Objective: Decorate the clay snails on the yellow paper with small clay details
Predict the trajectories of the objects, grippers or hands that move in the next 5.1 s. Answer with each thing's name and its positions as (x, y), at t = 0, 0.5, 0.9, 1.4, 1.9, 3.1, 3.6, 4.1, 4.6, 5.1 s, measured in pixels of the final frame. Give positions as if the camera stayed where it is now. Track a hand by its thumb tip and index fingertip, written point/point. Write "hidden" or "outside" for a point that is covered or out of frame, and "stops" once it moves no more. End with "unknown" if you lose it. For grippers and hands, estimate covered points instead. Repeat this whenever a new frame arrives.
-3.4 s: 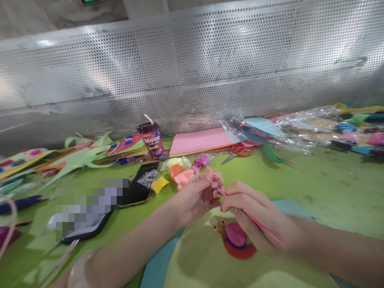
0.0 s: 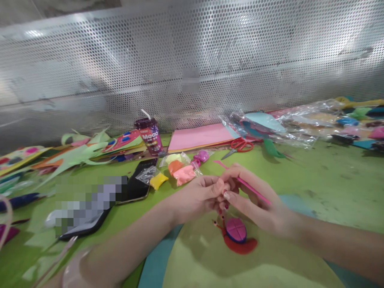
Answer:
pink plastic sculpting tool: (243, 183) (242, 183) (242, 183) (242, 183) (243, 183) (248, 183) (246, 192) (242, 181) (244, 182) (245, 186)
left hand: (225, 181)/(224, 195) (224, 184)/(223, 194) (225, 184)/(226, 195) (225, 185)/(225, 196) (225, 182)/(224, 195) (217, 164)/(209, 187) (218, 165)/(211, 189) (219, 169)/(215, 191) stops
right hand: (228, 190)/(223, 189) (227, 193)/(222, 188) (227, 193)/(223, 189) (227, 193)/(222, 189) (231, 192)/(223, 189) (225, 178)/(232, 182) (223, 181)/(232, 188) (223, 176)/(232, 183) (222, 177)/(230, 183) (221, 177)/(227, 185)

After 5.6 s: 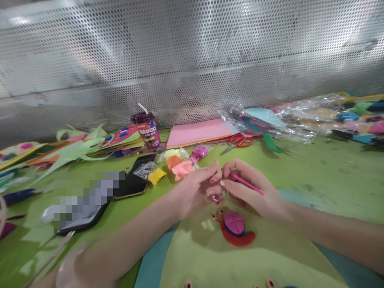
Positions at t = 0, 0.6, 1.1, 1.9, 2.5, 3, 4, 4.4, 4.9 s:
pink plastic sculpting tool: (240, 180) (244, 171) (236, 180) (240, 167) (239, 170) (238, 167) (206, 238) (195, 222) (195, 222)
left hand: (217, 162)/(212, 183) (225, 166)/(225, 176) (223, 165)/(222, 181) (223, 167)/(224, 171) (223, 168)/(219, 172) (220, 166)/(218, 167) (217, 168)/(215, 170) stops
right hand: (222, 180)/(229, 181) (228, 169)/(228, 170) (223, 179)/(219, 176) (226, 168)/(224, 172) (227, 171)/(222, 174) (227, 166)/(225, 168) (198, 232)/(195, 235) (205, 237)/(191, 231) (203, 241)/(183, 226)

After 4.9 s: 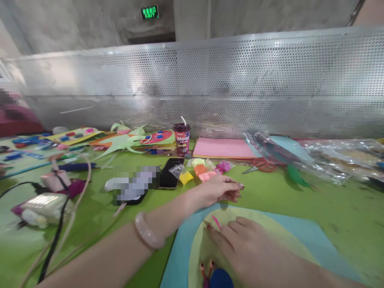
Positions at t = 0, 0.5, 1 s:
pink plastic sculpting tool: (218, 226) (219, 224) (248, 175)
right hand: (224, 245)/(209, 226) (223, 246)/(210, 226) (247, 192)/(235, 190)

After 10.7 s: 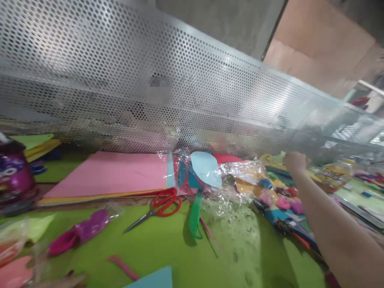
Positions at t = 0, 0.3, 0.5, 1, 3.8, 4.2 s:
small bag of light green clay: (278, 160) (266, 123) (125, 201) outside outside outside
right hand: (280, 154)/(283, 152) (271, 118)/(273, 116) (144, 184)/(152, 172) outside unknown

